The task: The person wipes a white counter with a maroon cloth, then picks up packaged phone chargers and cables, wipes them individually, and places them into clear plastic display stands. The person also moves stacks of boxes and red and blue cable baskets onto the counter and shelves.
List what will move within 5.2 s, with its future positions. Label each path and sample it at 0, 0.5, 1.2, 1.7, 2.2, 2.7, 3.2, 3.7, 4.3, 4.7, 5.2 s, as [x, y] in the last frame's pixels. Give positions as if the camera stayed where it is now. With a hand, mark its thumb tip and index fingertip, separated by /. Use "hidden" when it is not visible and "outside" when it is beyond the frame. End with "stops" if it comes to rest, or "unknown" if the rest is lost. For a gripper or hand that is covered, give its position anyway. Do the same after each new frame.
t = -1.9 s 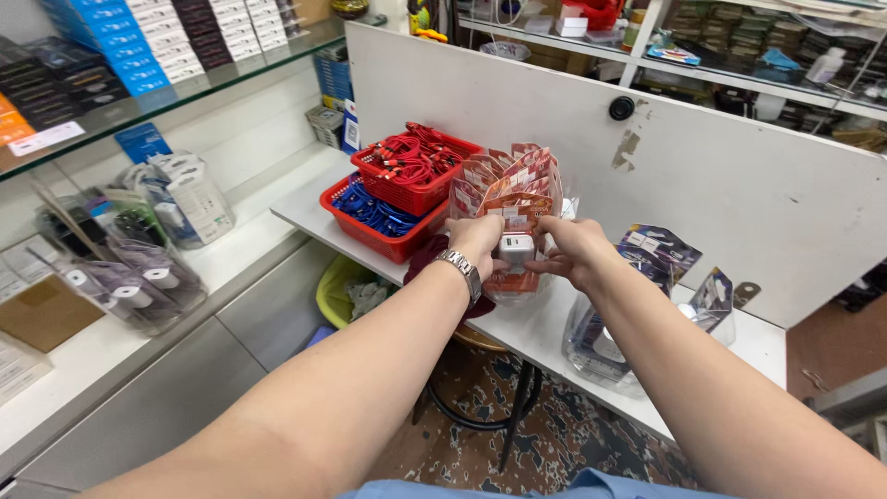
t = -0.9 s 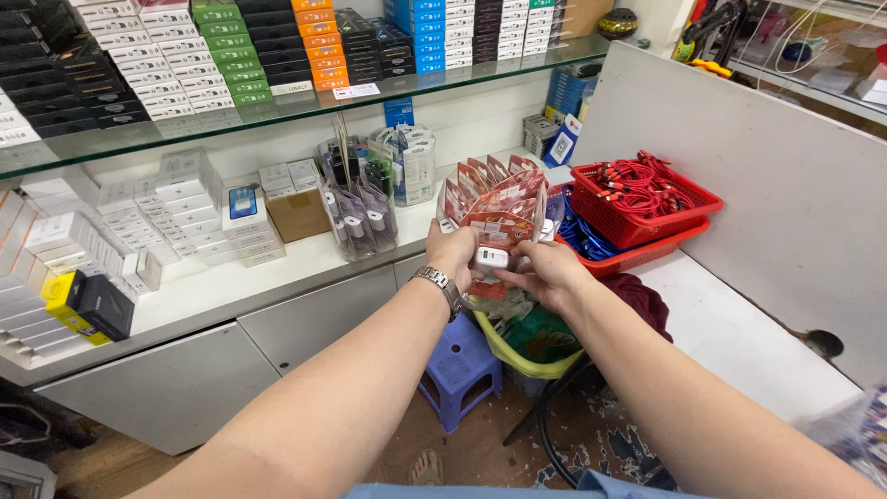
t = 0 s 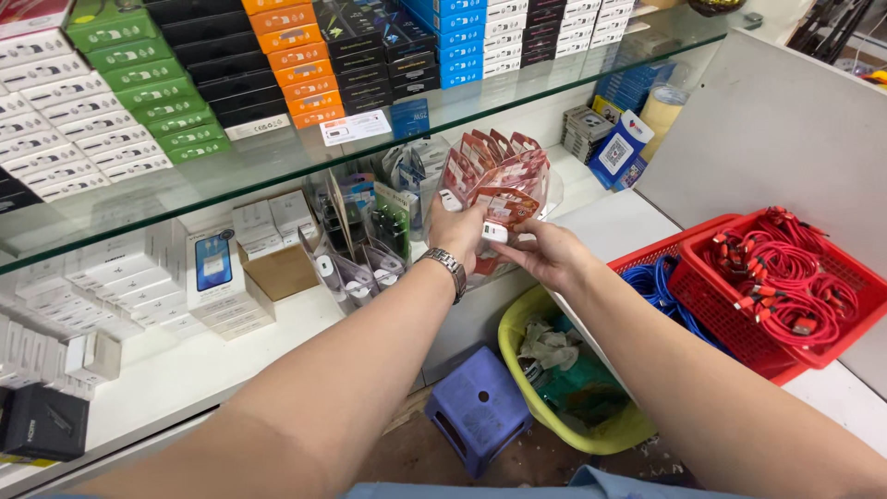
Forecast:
clear tub of red-orange charger packs: [495, 194] [521, 154] [523, 156] [506, 156] [497, 148] [487, 154] stops
clear tub of lilac and green charger packs: [360, 252] [360, 252] [360, 252] [360, 252] [360, 252] [360, 252] [360, 252] [369, 254] [392, 271] [427, 291] [480, 318]
left hand: [485, 210]/[437, 193] [507, 172]/[472, 169] [511, 183]/[506, 184] [507, 185]/[494, 174] [502, 180]/[474, 167] [485, 208]/[479, 199] [394, 226]/[397, 230] [338, 277]/[336, 282] [353, 278]/[353, 280] [391, 283]/[381, 284] [433, 305]/[412, 301]
right hand: [517, 224]/[504, 228] [532, 185]/[520, 190] [527, 180]/[527, 174] [506, 173]/[506, 170] [495, 157]/[493, 161] [490, 195]/[482, 195] [403, 228]/[415, 238] [409, 255]/[401, 242] [430, 255]/[434, 261] [479, 275]/[473, 284] [536, 294]/[526, 307]

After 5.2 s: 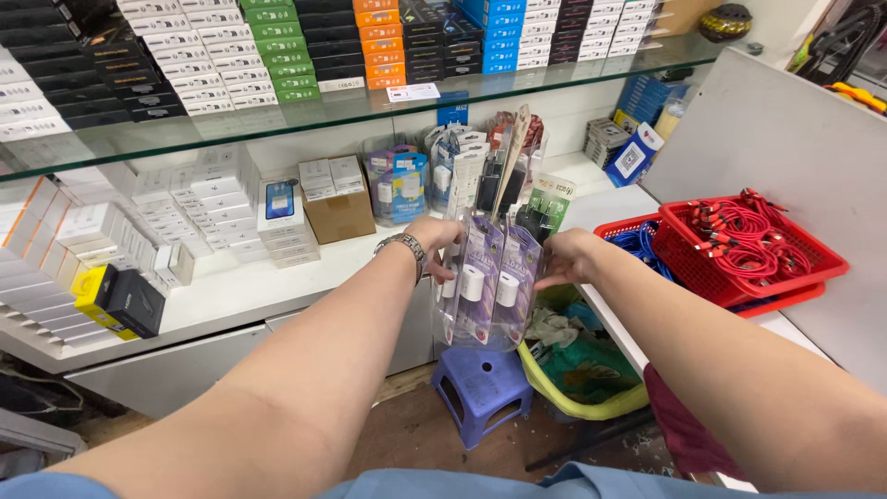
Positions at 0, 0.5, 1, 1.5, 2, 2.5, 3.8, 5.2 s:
clear tub of lilac and green charger packs: [496, 256] [529, 226] [561, 161] [606, 158] [620, 165] [607, 154] [563, 145] [582, 151]
left hand: [459, 239]/[441, 241] [485, 208]/[477, 207] [529, 138]/[531, 120] [570, 135]/[573, 111] [595, 147]/[587, 123] [588, 178]/[581, 167] [561, 166]/[556, 162] [571, 159]/[557, 138]
right hand: [544, 246]/[535, 259] [558, 253]/[538, 254] [577, 208]/[568, 203] [608, 210]/[600, 207] [614, 204]/[607, 198] [608, 175]/[606, 170] [566, 170]/[560, 173] [604, 153]/[606, 147]

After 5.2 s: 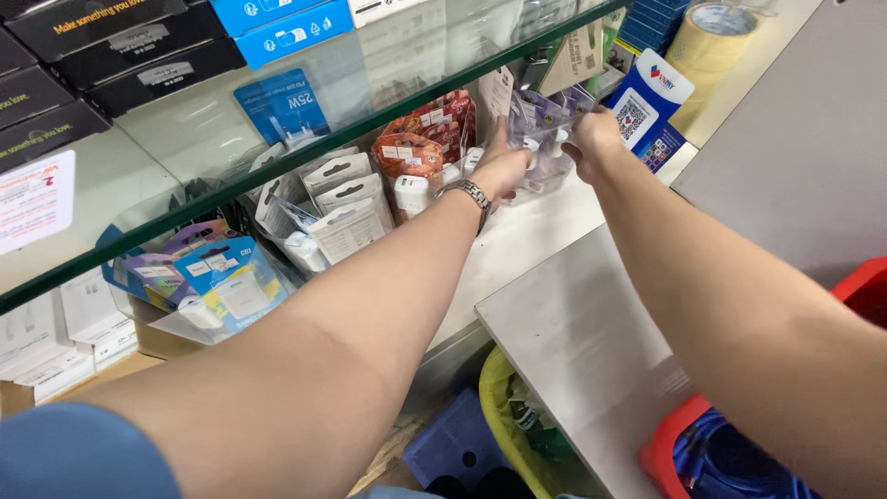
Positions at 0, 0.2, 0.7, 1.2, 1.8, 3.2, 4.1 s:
clear tub of lilac and green charger packs: [543, 125] [524, 122] [537, 124] stops
left hand: [528, 159]/[498, 115] [525, 156]/[490, 119] [516, 183]/[507, 158] [539, 218]/[542, 217] [691, 391]/[677, 353] unknown
right hand: [580, 122]/[582, 107] [552, 100]/[547, 94] [529, 144]/[523, 147] [553, 206]/[548, 198] [746, 407]/[706, 349] unknown

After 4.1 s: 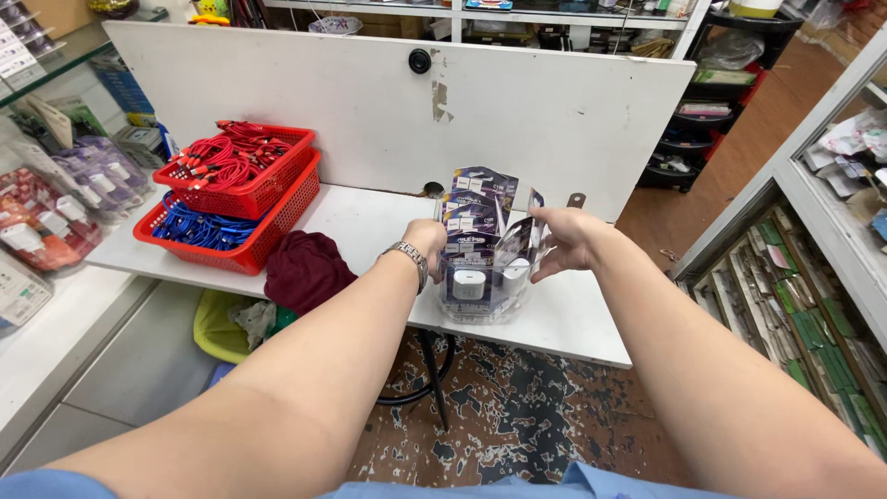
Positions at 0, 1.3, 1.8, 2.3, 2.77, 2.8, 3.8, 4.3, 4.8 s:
clear tub of dark purple charger packs: [489, 249] outside outside outside [51, 178] [57, 173] [119, 193] [114, 185] [115, 185]
left hand: [443, 232]/[448, 232] outside outside outside outside outside/[2, 185] [103, 218]/[93, 206] [107, 204]/[113, 205] [100, 177]/[114, 176]
right hand: [534, 210]/[536, 227] [33, 280]/[69, 313] outside [45, 248]/[44, 219] [103, 208]/[118, 184] [106, 206]/[121, 182] [142, 208]/[160, 195] [111, 198]/[139, 192] [90, 171]/[131, 163]

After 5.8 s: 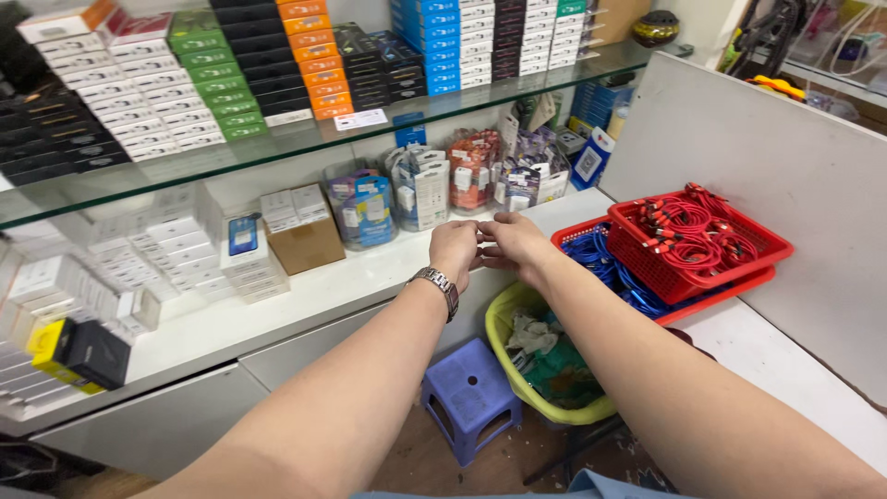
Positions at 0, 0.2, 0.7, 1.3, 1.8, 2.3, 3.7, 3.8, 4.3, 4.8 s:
left hand: [473, 228]/[481, 225] [432, 225]/[439, 223] [328, 227]/[339, 224] [315, 240]/[326, 236] [434, 225]/[434, 216] [446, 220]/[448, 212] outside outside outside outside
right hand: [481, 226]/[494, 217] [442, 225]/[449, 217] [336, 225]/[345, 220] [325, 237]/[325, 235] [457, 222]/[461, 213] [466, 216]/[465, 210] outside/[5, 167] outside outside outside

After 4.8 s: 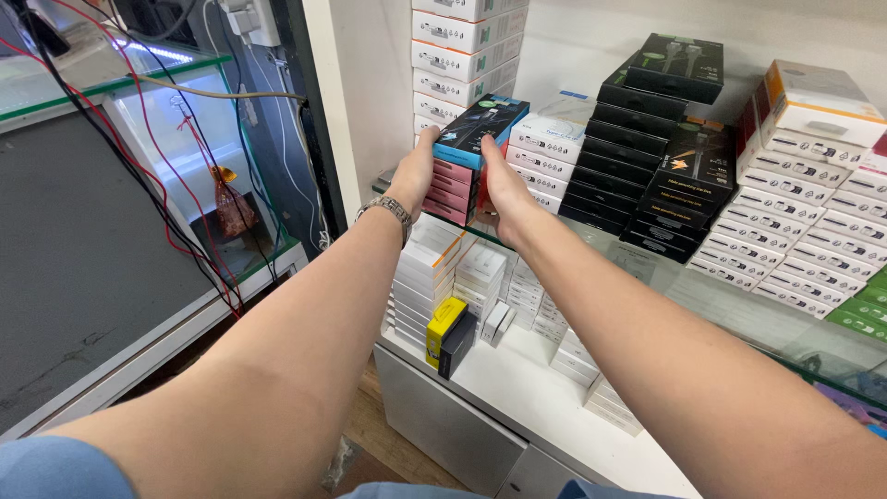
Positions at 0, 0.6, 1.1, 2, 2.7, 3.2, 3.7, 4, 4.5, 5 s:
stack of pink cable boxes topped by a black-and-blue box: [468, 157] [456, 178] [465, 172] [445, 191] [489, 253] [670, 432] outside hidden hidden hidden
left hand: [435, 124]/[452, 156] [414, 144]/[436, 166] [436, 137]/[443, 159] [423, 152]/[433, 190] [463, 213]/[500, 243] [642, 381]/[667, 390] outside unknown
right hand: [488, 140]/[466, 164] [460, 163]/[444, 187] [472, 149]/[462, 163] [462, 161]/[453, 183] [517, 238]/[490, 251] [741, 447]/[678, 439] outside unknown

